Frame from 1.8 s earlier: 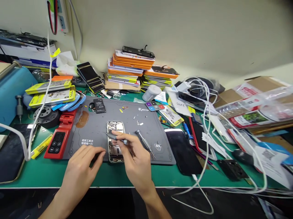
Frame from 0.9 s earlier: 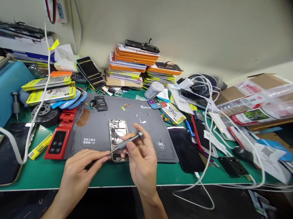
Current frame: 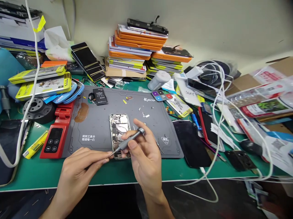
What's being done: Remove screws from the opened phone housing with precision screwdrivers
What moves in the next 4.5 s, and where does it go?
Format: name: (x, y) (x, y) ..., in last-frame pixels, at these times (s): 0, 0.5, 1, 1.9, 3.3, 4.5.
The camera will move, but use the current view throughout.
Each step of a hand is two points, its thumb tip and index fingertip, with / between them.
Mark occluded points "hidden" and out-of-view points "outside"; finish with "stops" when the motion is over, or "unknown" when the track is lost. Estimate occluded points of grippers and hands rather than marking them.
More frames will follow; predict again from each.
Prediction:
gray precision screwdriver: (127, 142) (140, 140) (133, 141) (129, 140) (119, 126) (125, 136)
left hand: (105, 157)/(113, 154) (110, 150)/(115, 142) (110, 151)/(115, 142) (109, 153)/(115, 144) (99, 150)/(102, 157) (106, 160)/(114, 157)
right hand: (131, 140)/(134, 123) (135, 141)/(158, 127) (126, 141)/(142, 129) (125, 142)/(134, 128) (123, 131)/(121, 125) (127, 140)/(133, 120)

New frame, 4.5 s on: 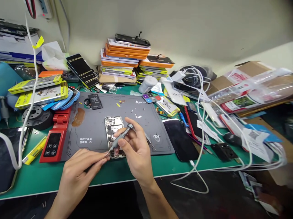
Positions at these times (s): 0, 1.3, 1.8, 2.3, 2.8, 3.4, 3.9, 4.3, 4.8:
gray precision screwdriver: (120, 137) (123, 140) (119, 140) (120, 137) (136, 146) stops
gray precision screwdriver: (139, 132) (139, 132) (139, 132) (139, 132) (139, 132) (137, 128) (147, 131) (158, 139) (146, 137)
left hand: (103, 159)/(110, 156) (110, 160)/(113, 161) (109, 160)/(112, 162) (109, 161)/(110, 163) (114, 165)/(112, 154) (112, 156)/(113, 148) (109, 157)/(114, 149) (109, 155)/(114, 146) (111, 154)/(111, 150)
right hand: (120, 139)/(125, 121) (116, 142)/(124, 130) (116, 141)/(119, 127) (121, 139)/(114, 129) (169, 128)/(177, 109) (137, 129)/(137, 129) (146, 135)/(142, 128) (149, 144)/(159, 133) (143, 142)/(155, 132)

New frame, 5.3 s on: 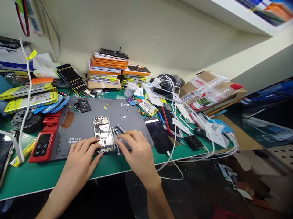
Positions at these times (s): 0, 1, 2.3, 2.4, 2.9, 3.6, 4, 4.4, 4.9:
gray precision screwdriver: (116, 144) (130, 134) (110, 142) (111, 141) (123, 142) (113, 145) (118, 144) (129, 140) (126, 139)
left hand: (100, 152)/(100, 148) (98, 157)/(101, 151) (98, 149)/(101, 147) (101, 146)/(102, 146) (103, 146)/(102, 148) (102, 145)/(99, 152) (104, 147)/(105, 147) (109, 146)/(109, 148) (110, 147)/(112, 145)
right hand: (118, 141)/(119, 139) (121, 134)/(133, 122) (115, 145)/(114, 132) (113, 146)/(117, 132) (118, 147)/(129, 133) (113, 149)/(117, 138) (119, 149)/(122, 136) (123, 145)/(135, 132) (122, 143)/(132, 130)

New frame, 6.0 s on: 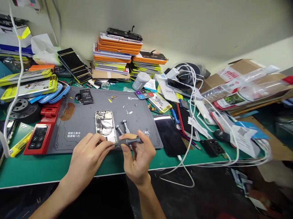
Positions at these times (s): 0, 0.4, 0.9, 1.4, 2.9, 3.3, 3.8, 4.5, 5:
gray precision screwdriver: (128, 142) (128, 142) (126, 143) (130, 143) (140, 146) (139, 142) (125, 143) (110, 142) (104, 146)
small black phone speaker module: hidden hidden hidden hidden hidden (97, 141) (77, 130) stops
left hand: (111, 145)/(111, 144) (108, 144)/(112, 142) (109, 145)/(112, 143) (108, 144)/(112, 143) (111, 147)/(112, 146) (106, 143)/(107, 142) (71, 129)/(73, 127) (77, 132)/(77, 125) (89, 145)/(92, 143)
right hand: (124, 145)/(138, 133) (125, 146)/(136, 133) (124, 146)/(131, 135) (124, 145)/(134, 135) (135, 147)/(153, 139) (135, 144)/(152, 134) (119, 146)/(132, 135) (108, 145)/(113, 134) (110, 152)/(106, 140)

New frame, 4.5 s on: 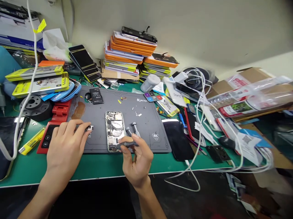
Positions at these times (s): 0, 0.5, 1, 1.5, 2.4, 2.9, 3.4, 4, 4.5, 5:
gray precision screwdriver: (127, 144) (122, 149) (132, 145) (172, 144) (148, 132) (122, 132) (119, 134) (130, 133) (127, 131) (124, 135)
left hand: (88, 132)/(88, 124) (103, 146)/(105, 143) (112, 148)/(111, 149) (111, 146)/(112, 146) (102, 143)/(106, 136) (104, 143)/(105, 132) (104, 142)/(105, 133) (106, 139)/(106, 140) (103, 139)/(101, 149) (103, 139)/(102, 144)
right hand: (122, 147)/(133, 138) (125, 154)/(128, 143) (126, 149)/(141, 139) (167, 142)/(194, 130) (136, 132)/(137, 128) (118, 136)/(126, 121) (120, 139)/(124, 121) (124, 137)/(141, 123) (123, 136)/(134, 120) (116, 136)/(126, 124)

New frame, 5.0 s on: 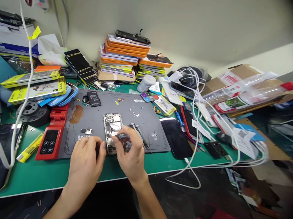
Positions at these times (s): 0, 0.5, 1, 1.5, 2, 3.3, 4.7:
gray precision screwdriver: (123, 137) (123, 135) (128, 135) (143, 139) (146, 141) (125, 141) (127, 145)
left hand: (102, 142)/(101, 147) (104, 142)/(105, 142) (108, 141)/(107, 141) (105, 138)/(104, 141) (91, 117)/(90, 121) (81, 133)/(79, 130) (105, 148)/(105, 151)
right hand: (115, 138)/(124, 127) (122, 139)/(130, 123) (126, 140)/(137, 124) (136, 143)/(154, 128) (137, 146)/(157, 130) (119, 146)/(128, 128) (125, 147)/(136, 131)

